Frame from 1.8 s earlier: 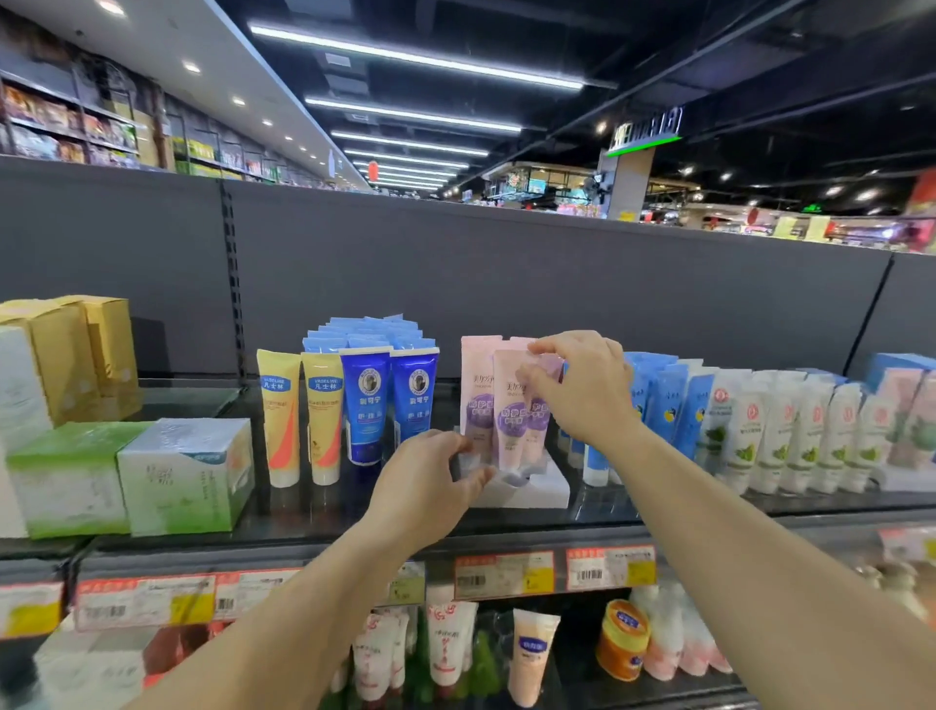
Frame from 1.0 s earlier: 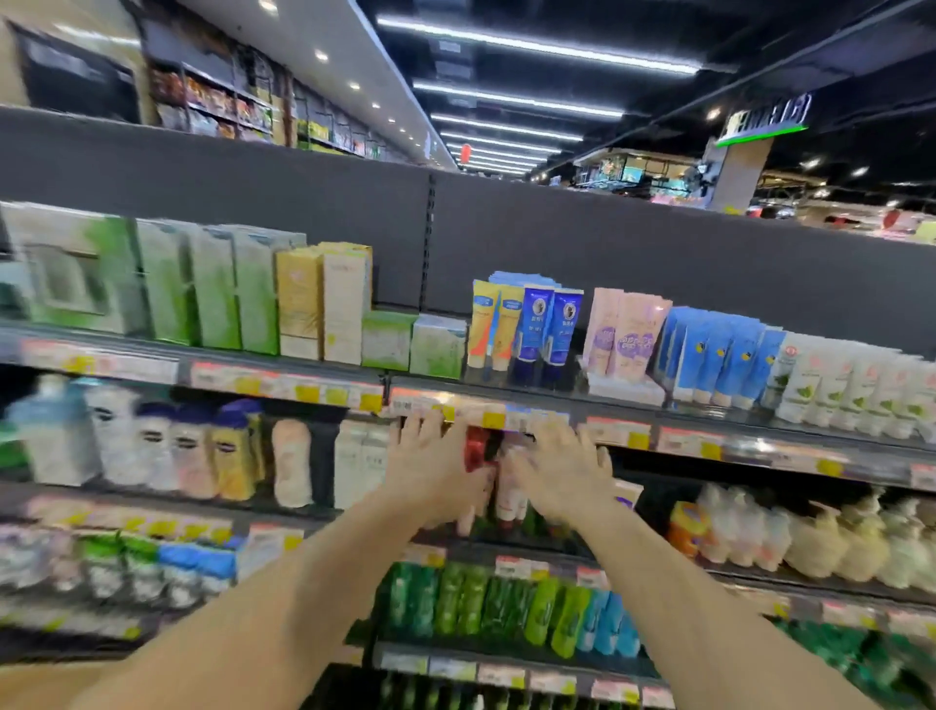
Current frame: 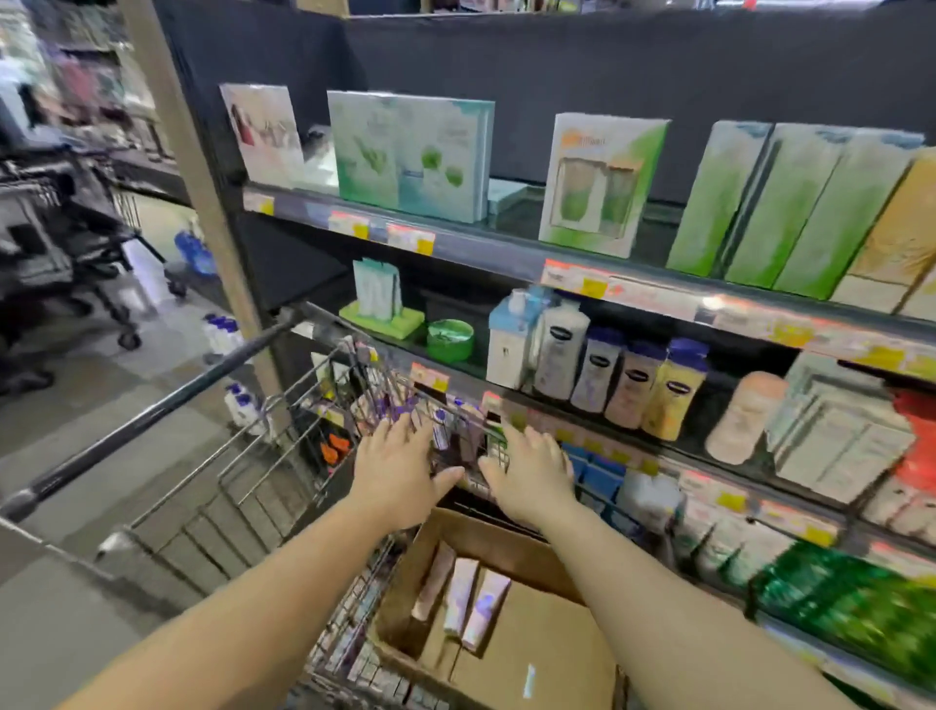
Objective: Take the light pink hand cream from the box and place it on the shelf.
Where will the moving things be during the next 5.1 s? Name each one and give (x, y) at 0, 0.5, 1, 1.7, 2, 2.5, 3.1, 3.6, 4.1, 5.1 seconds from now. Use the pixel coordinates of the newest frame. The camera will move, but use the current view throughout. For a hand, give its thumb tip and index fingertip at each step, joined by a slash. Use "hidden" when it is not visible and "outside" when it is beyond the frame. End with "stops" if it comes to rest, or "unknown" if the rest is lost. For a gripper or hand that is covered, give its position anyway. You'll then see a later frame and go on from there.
light pink hand cream tube: (484, 609) (484, 609) (484, 609) (487, 598) (462, 564) (437, 561) (490, 480) (720, 457) outside outside
light pink hand cream tube: (459, 594) (459, 594) (459, 594) (459, 594) (459, 594) (457, 596) (515, 501) (785, 507) outside outside
left hand: (461, 462)/(430, 412) (481, 492)/(462, 453) (466, 566)/(454, 534) (457, 600)/(455, 566) (459, 590)/(459, 577) (440, 589)/(441, 577) (487, 517)/(489, 515) (721, 503)/(717, 495) outside outside
right hand: (481, 452)/(505, 415) (504, 487)/(521, 466) (505, 578)/(524, 571) (473, 598)/(491, 593) (464, 568)/(470, 567) (449, 612)/(463, 604) (497, 524)/(509, 513) (741, 517)/(744, 512) outside outside

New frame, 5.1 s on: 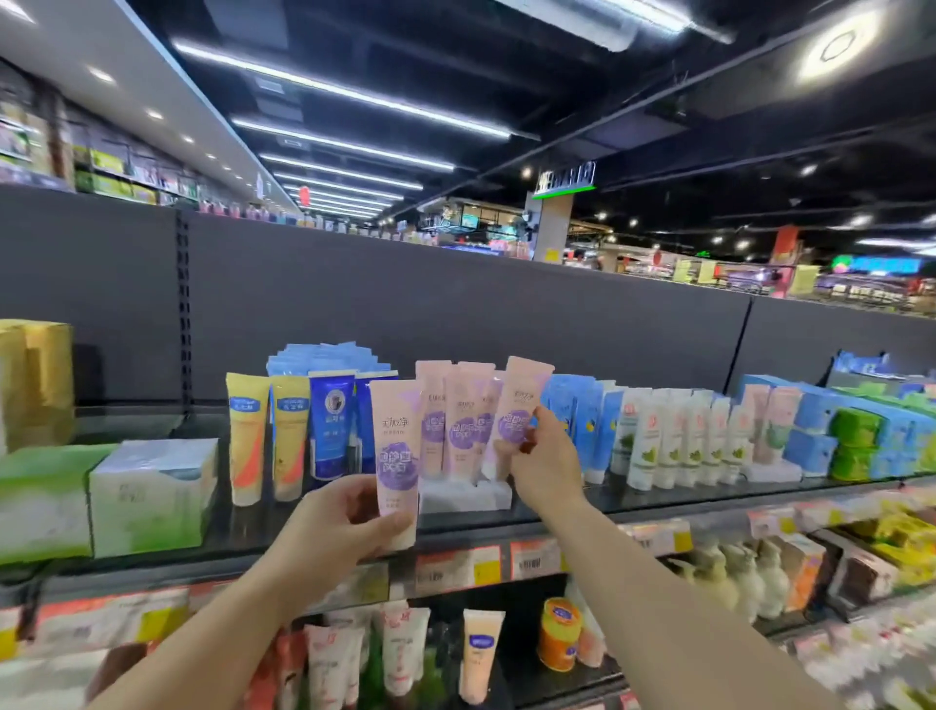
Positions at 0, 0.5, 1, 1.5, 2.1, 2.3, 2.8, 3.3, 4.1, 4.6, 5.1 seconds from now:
light pink hand cream tube: (396, 461) (409, 451) (445, 431) (456, 419) (445, 429) stops
light pink hand cream tube: (515, 417) (492, 429) (493, 421) stops
left hand: (412, 511)/(412, 492) (427, 503)/(426, 479) (458, 482)/(450, 459) (406, 486)/(382, 443) (402, 486)/(378, 446) (403, 486)/(380, 449) (350, 529)/(322, 495) unknown
right hand: (500, 441)/(505, 414) (480, 450)/(487, 421) (434, 453)/(453, 446) (438, 436)/(451, 427) (431, 447)/(456, 428) (438, 450)/(462, 435) (394, 498)/(400, 476) unknown

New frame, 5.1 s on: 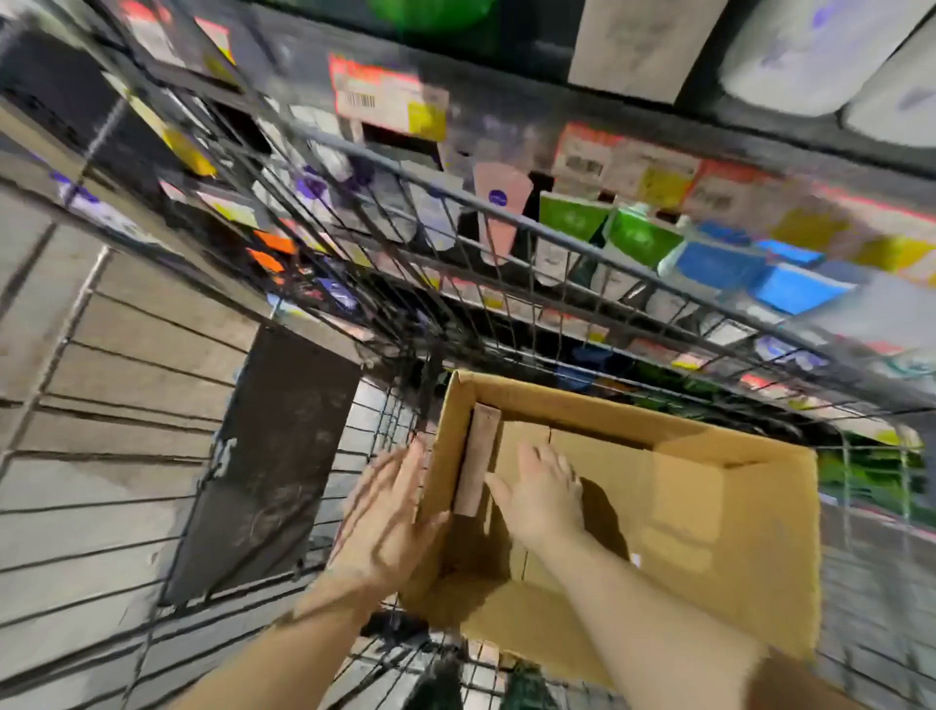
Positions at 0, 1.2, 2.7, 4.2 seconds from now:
light pink hand cream tube: (477, 460) (559, 448) hidden hidden
left hand: (445, 506)/(413, 427) (537, 537)/(513, 442) unknown
right hand: (492, 464)/(522, 429) (572, 473)/(568, 448) unknown

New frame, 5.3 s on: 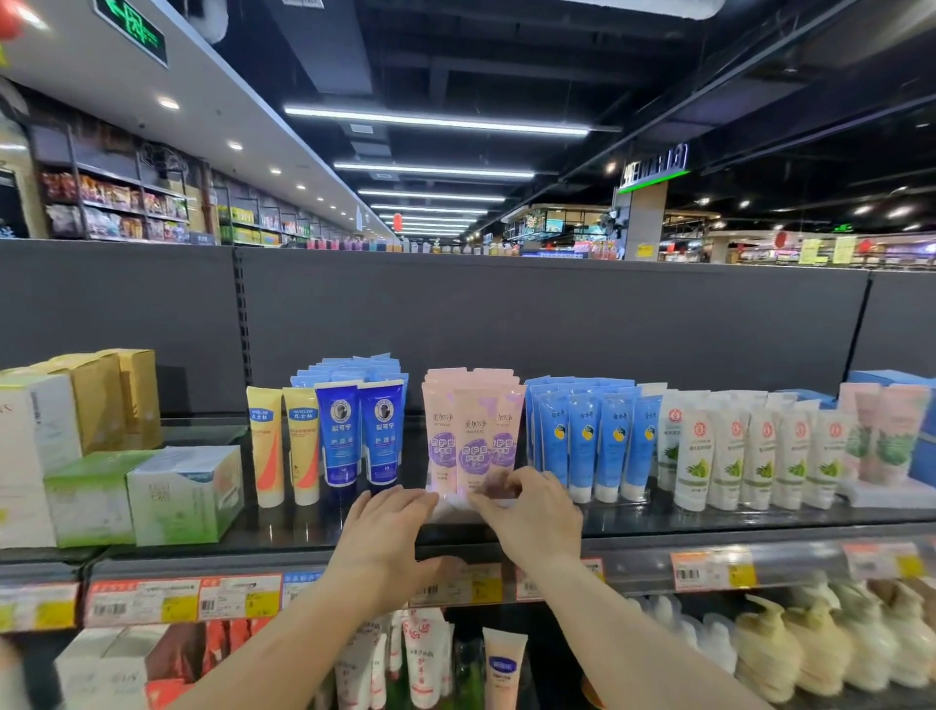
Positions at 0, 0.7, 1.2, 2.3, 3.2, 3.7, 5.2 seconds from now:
left hand: (454, 544)/(440, 475) (470, 550)/(435, 476) (471, 549)/(432, 474) (635, 535)/(581, 490) (628, 542)/(577, 501) (630, 542)/(575, 506) (783, 526)/(726, 511)
right hand: (470, 488)/(496, 485) (534, 502)/(535, 494) (625, 508)/(618, 507) (650, 507)/(638, 494) (628, 507)/(626, 497) (640, 510)/(631, 501) (851, 506)/(848, 507)

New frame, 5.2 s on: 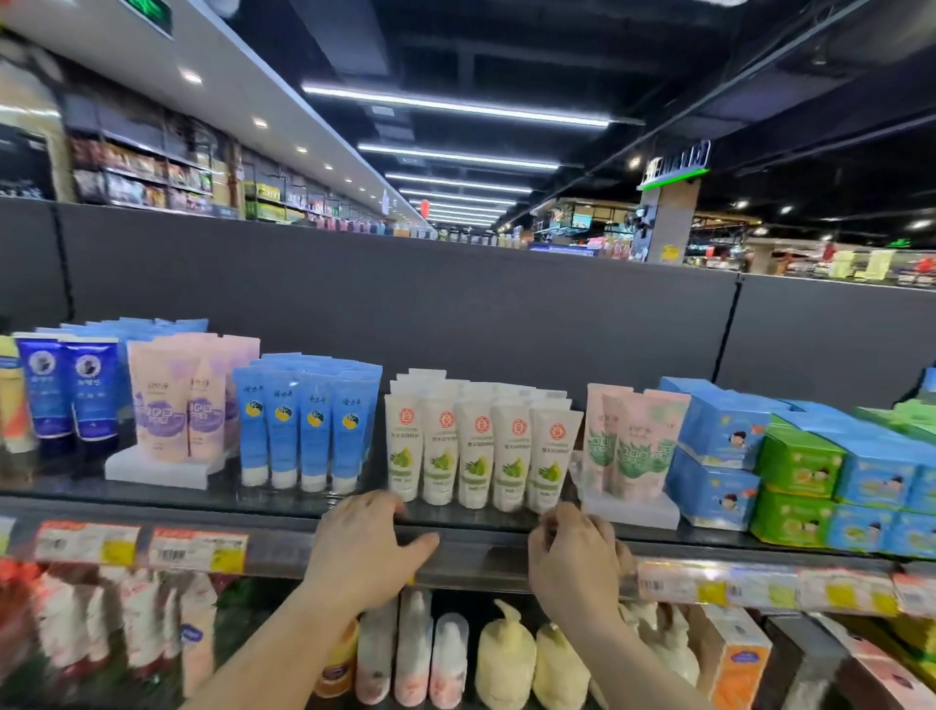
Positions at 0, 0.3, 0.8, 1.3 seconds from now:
left hand: (443, 524)/(412, 504) (444, 525)/(412, 497) (608, 542)/(576, 490) (636, 543)/(605, 503)
right hand: (543, 514)/(542, 514) (544, 515)/(540, 515) (655, 518)/(659, 500) (654, 516)/(655, 494)

